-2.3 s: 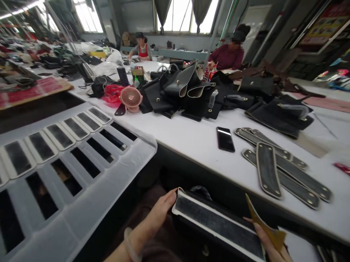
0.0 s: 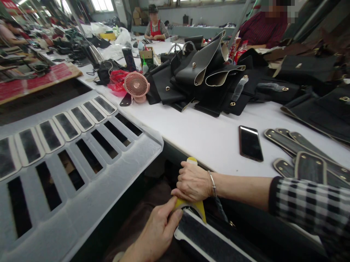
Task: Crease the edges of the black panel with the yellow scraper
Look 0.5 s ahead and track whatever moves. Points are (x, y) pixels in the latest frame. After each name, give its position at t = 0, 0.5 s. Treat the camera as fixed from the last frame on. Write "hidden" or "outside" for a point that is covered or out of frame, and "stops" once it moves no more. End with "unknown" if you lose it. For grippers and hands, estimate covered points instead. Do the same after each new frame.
yellow scraper: (191, 198) (194, 205)
black bag panel with white-edged base: (211, 240) (215, 251)

